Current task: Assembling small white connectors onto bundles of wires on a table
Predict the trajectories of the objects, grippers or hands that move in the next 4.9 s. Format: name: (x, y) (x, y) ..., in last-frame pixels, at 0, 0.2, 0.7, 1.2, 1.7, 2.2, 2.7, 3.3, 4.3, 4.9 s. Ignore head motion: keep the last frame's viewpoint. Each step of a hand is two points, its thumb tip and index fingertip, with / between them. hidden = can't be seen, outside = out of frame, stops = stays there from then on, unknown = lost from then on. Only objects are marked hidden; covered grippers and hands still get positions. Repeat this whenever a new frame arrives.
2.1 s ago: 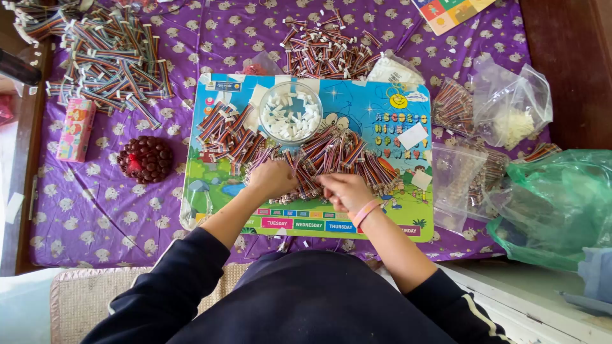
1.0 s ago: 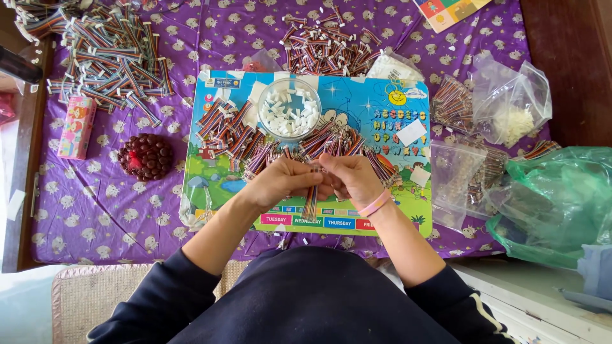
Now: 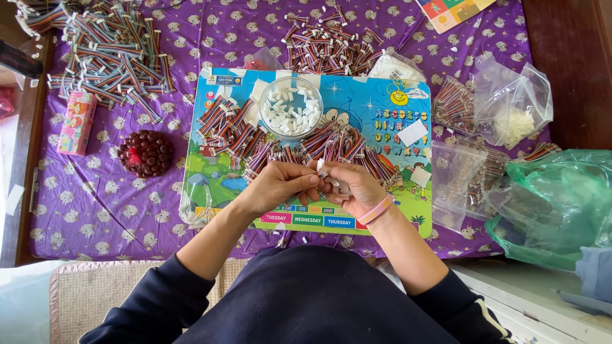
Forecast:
multicolored ribbon wire: (295, 188) (293, 192) (292, 194) (290, 190) (289, 190) (292, 188) (300, 183) (305, 184) (307, 180) (310, 179)
small white connector: (320, 165) (318, 169) (322, 180) (322, 179) (320, 178) (320, 180) (316, 176) (315, 176) (316, 176) hidden
left hand: (319, 180)/(324, 185) (320, 182)/(326, 186) (317, 190)/(320, 194) (311, 189)/(313, 193) (310, 189)/(311, 194) (311, 187)/(314, 190) (311, 182)/(314, 188) (309, 181)/(314, 187) (304, 180)/(309, 190) (308, 179)/(303, 194)
right hand: (327, 171)/(314, 165) (327, 175)/(313, 172) (326, 180)/(318, 175) (329, 182)/(321, 173) (329, 182)/(321, 172) (325, 183)/(318, 173) (320, 179)/(319, 173) (315, 182)/(314, 176) stops

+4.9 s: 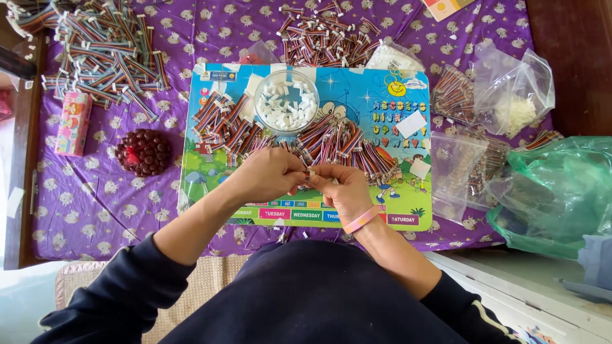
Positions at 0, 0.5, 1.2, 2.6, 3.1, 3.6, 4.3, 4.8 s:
multicolored ribbon wire: (305, 175) (310, 163) (308, 161) hidden hidden hidden hidden hidden
left hand: (302, 175)/(298, 190) (304, 164)/(295, 165) (303, 166)/(295, 167) (273, 149)/(272, 146) (292, 173)/(289, 168) (292, 177)/(289, 167) (281, 170)/(290, 170) (287, 162)/(291, 165)
right hand: (309, 178)/(309, 173) (316, 168)/(317, 163) (315, 163)/(315, 160) unknown

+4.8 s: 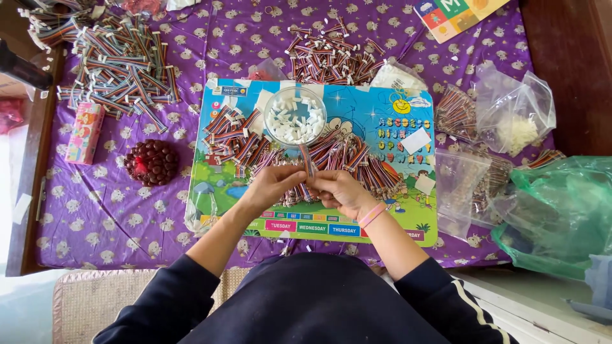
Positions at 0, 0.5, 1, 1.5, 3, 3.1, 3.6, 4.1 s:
multicolored ribbon wire: (307, 162) (306, 171) (305, 185) (298, 178) (288, 172) stops
left hand: (307, 175)/(310, 178) (308, 150)/(315, 151) (323, 168)/(320, 181) (315, 160)/(318, 162) (311, 166)/(314, 169) stops
right hand: (309, 181)/(305, 183) (318, 174)/(314, 175) (309, 153)/(307, 155) (330, 149)/(313, 147) (330, 160)/(321, 153) (330, 160)/(322, 153) (330, 161)/(321, 154) (325, 165)/(320, 158)

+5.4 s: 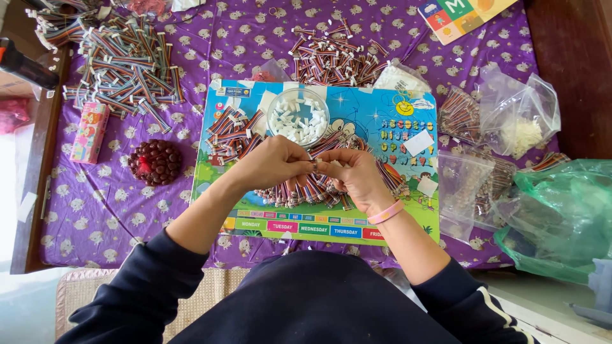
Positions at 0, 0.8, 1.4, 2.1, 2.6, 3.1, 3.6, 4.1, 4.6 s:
multicolored ribbon wire: hidden hidden hidden hidden (309, 182) (307, 185) (310, 181) (326, 169) (345, 150)
left hand: (306, 167)/(311, 177) (309, 165)/(313, 173) (306, 167)/(305, 182) (311, 174)/(313, 174) (304, 186)/(303, 187) (312, 199)/(301, 204) (313, 186)/(308, 196) (308, 178)/(305, 186) (292, 180)/(289, 187)
right hand: (314, 166)/(316, 159) (316, 166)/(317, 161) (311, 169)/(312, 163) (323, 192)/(330, 204) (312, 197)/(318, 197) (302, 201)/(313, 198) (308, 193)/(317, 200) (335, 176)/(341, 181) (364, 162)/(364, 165)

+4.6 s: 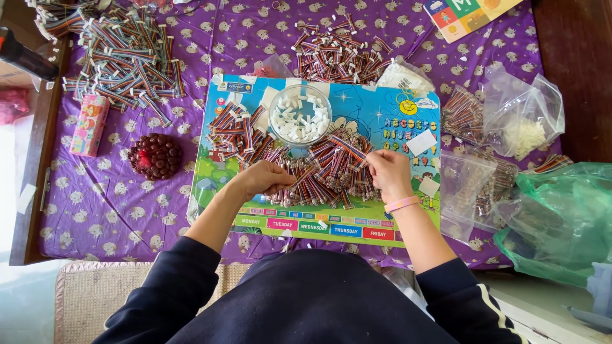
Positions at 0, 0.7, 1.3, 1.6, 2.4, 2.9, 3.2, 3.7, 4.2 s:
multicolored ribbon wire: (348, 148) (317, 141) (316, 172) (313, 180) (304, 173) (301, 168) (295, 169) stops
small white connector: hidden hidden hidden hidden hidden (326, 148) (330, 155) (328, 162) (329, 164)
left hand: (293, 177)/(290, 185) (328, 156)/(334, 162) (324, 148)/(332, 150) (329, 163)/(330, 172) (325, 157)/(329, 161) (324, 153)/(327, 158) (322, 161)/(324, 165) (318, 169)/(320, 171) (319, 170)/(321, 172)
right hand: (367, 161)/(367, 164) (322, 167)/(320, 167) (333, 150)/(330, 159) (316, 148)/(317, 151) (335, 152)/(323, 143) (330, 160)/(324, 148) (337, 160)/(330, 151) (335, 165)/(327, 155) (335, 166)/(328, 156)

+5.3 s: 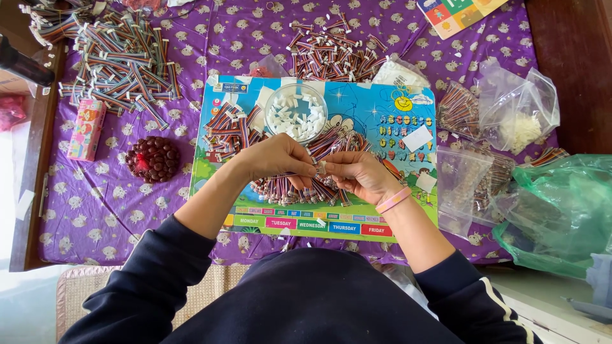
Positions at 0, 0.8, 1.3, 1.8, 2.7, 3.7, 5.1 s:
multicolored ribbon wire: (295, 173) (308, 164) (310, 164) (307, 162) hidden hidden hidden
multicolored ribbon wire: hidden hidden hidden hidden (314, 156) (312, 173) (299, 182)
left hand: (315, 174)/(318, 173) (311, 164)/(316, 173) (310, 162)/(312, 172) (304, 161)/(307, 172) (310, 158)/(316, 161) (329, 163)/(329, 170) (317, 173)/(322, 172)
right hand: (328, 167)/(323, 160) (318, 165)/(319, 158) (316, 163)/(317, 159) (312, 161)/(312, 159) (317, 162)/(311, 172) (317, 146)/(318, 151) (326, 169)/(321, 163)

